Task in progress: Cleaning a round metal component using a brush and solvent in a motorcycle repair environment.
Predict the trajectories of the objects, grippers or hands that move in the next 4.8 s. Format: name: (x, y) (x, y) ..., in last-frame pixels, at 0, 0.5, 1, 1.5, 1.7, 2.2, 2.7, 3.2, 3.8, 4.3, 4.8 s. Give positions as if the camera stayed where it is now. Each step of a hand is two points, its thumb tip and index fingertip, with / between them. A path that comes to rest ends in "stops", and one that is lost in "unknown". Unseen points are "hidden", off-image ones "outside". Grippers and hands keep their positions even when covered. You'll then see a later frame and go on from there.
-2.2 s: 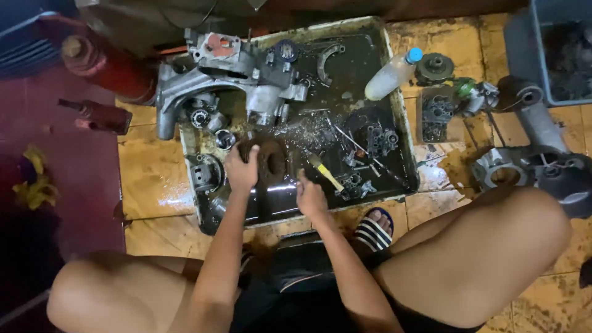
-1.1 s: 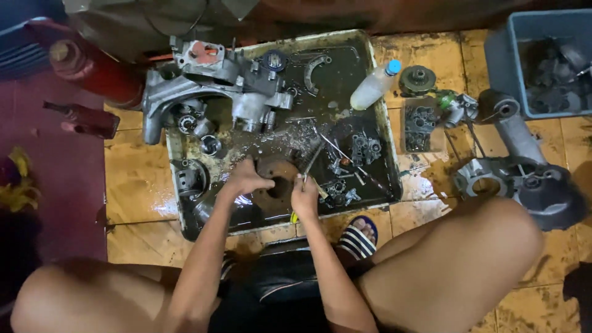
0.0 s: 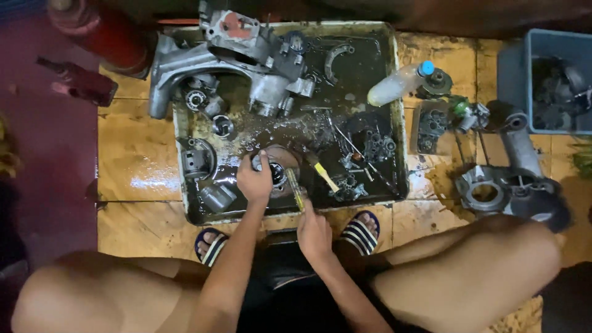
yellow-handled wire brush: (299, 197) (297, 172) (300, 174) (299, 193) (295, 175) (297, 183) (297, 183) (299, 183) (301, 190) (297, 170) (293, 175)
left hand: (262, 152)/(254, 155) (269, 154)/(260, 158) (266, 161)/(256, 164) (265, 157)/(256, 160) (265, 160)/(253, 158) (263, 163)/(262, 168) (266, 159)/(262, 164) (266, 159)/(264, 167) (265, 159)/(264, 166) (267, 159)/(263, 168) (267, 158)/(259, 163)
right hand: (306, 214)/(307, 202) (299, 186)/(298, 178) (300, 193)/(303, 169) (303, 218)/(301, 189) (300, 198)/(297, 171) (300, 201)/(299, 176) (300, 203)/(300, 179) (300, 201)/(301, 176) (301, 209)/(303, 185) (297, 187)/(299, 164) (298, 201)/(296, 171)

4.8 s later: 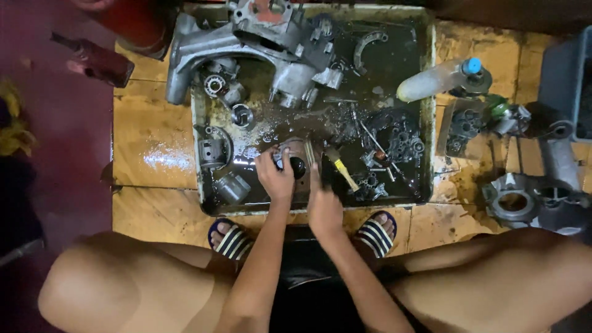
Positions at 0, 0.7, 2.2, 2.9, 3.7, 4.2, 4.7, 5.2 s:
yellow-handled wire brush: (313, 167) (315, 175) (307, 182) (320, 162) (318, 181) (325, 161) (326, 170) (326, 176)
left hand: (287, 149)/(279, 153) (287, 149)/(280, 153) (285, 147)/(282, 148) (286, 150)/(279, 148) (284, 147)/(281, 145) (284, 147)/(283, 146) (294, 145)/(284, 144) (307, 150)/(285, 144)
right hand: (316, 194)/(316, 164) (318, 202)/(316, 170) (313, 204)/(305, 178) (318, 176)/(321, 154) (321, 198)/(317, 168) (325, 175)/(328, 146) (323, 181)/(326, 157) (329, 195)/(326, 165)

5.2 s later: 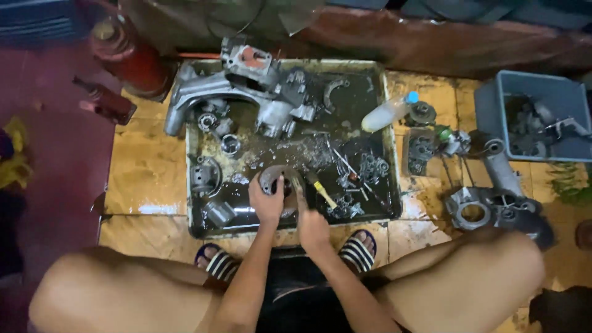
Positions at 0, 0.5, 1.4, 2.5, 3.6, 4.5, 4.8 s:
yellow-handled wire brush: (301, 199) (303, 185) (296, 198) (302, 181) (316, 176) (302, 181) (298, 174)
left hand: (281, 177)/(261, 173) (289, 178)/(271, 167) (266, 173)/(265, 168) (254, 175)/(265, 177) (256, 177)/(256, 182) (258, 183)/(264, 185) (258, 184)/(264, 186)
right hand: (305, 217)/(300, 189) (305, 203)/(302, 175) (301, 215)/(292, 185) (302, 187)/(294, 171) (319, 175)/(327, 181) (298, 180)/(311, 184) (292, 173)/(303, 175)

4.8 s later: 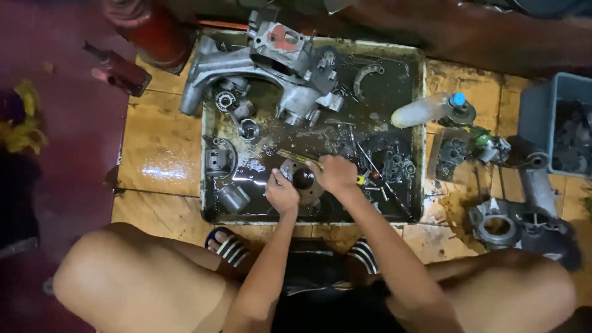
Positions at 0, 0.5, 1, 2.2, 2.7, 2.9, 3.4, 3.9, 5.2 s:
yellow-handled wire brush: (316, 165) (337, 170) (310, 162) (338, 172) (321, 158) (331, 169) (319, 165) (337, 173) (320, 161)
left hand: (273, 171)/(279, 173) (273, 167)/(285, 173) (279, 164)/(279, 168) (279, 165)/(279, 170) (282, 165)/(280, 170) (278, 162)/(276, 167) (278, 161)/(278, 167) (265, 168)/(277, 170) (285, 165)/(275, 168)
right hand: (310, 164)/(321, 166) (337, 171)/(347, 179) (307, 161)/(319, 167) (337, 172)/(348, 180) (319, 156)/(329, 169) (329, 168)/(341, 180) (315, 161)/(326, 167) (336, 173)/(347, 184) (315, 159)/(329, 167)

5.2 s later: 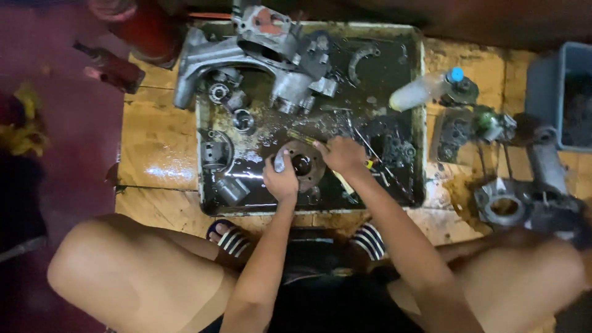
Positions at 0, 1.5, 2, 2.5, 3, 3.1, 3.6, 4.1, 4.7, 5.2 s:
yellow-handled wire brush: (321, 147) (326, 176) (323, 176) (321, 171) (323, 173) (323, 147) (318, 172) (317, 159) (323, 170) (321, 181)
left hand: (287, 153)/(277, 157) (283, 152)/(272, 157) (278, 157)/(272, 161) (270, 154)/(272, 154) (271, 157)/(273, 158) (271, 157)/(273, 156) (271, 158)/(270, 158) (273, 159)/(271, 160) (271, 157)/(270, 159) (279, 145)/(277, 148)
right hand: (316, 145)/(330, 153) (322, 169)/(328, 187) (319, 170)/(331, 180) (319, 166)/(333, 177) (320, 168)/(324, 184) (324, 151)/(327, 163) (317, 172)/(320, 185) (317, 160)/(327, 175) (327, 174)/(332, 189) (323, 188)/(328, 202)

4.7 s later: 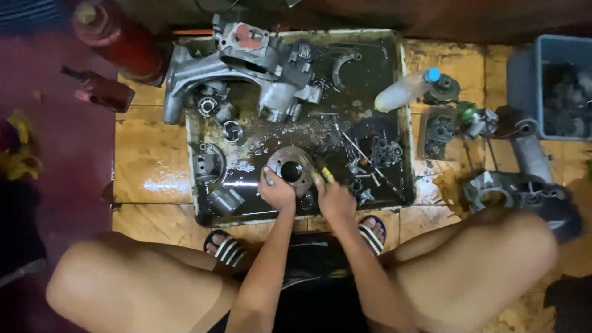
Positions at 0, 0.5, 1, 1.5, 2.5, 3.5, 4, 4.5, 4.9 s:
yellow-handled wire brush: (317, 179) (316, 190) (318, 175) (320, 189) (307, 177) (314, 188) (312, 194) (313, 206) (311, 204)
left hand: (266, 169)/(266, 170) (273, 156)/(272, 159) (291, 165)/(266, 172) (290, 176)/(282, 152) (279, 172)/(266, 168) stops
right hand: (320, 182)/(327, 196) (318, 196)/(323, 210) (327, 183)/(330, 181) (328, 198)/(333, 199) (311, 182)/(317, 189) (317, 192)/(317, 206) (313, 198)/(312, 213) (315, 206)/(309, 224) (311, 204)/(306, 215)

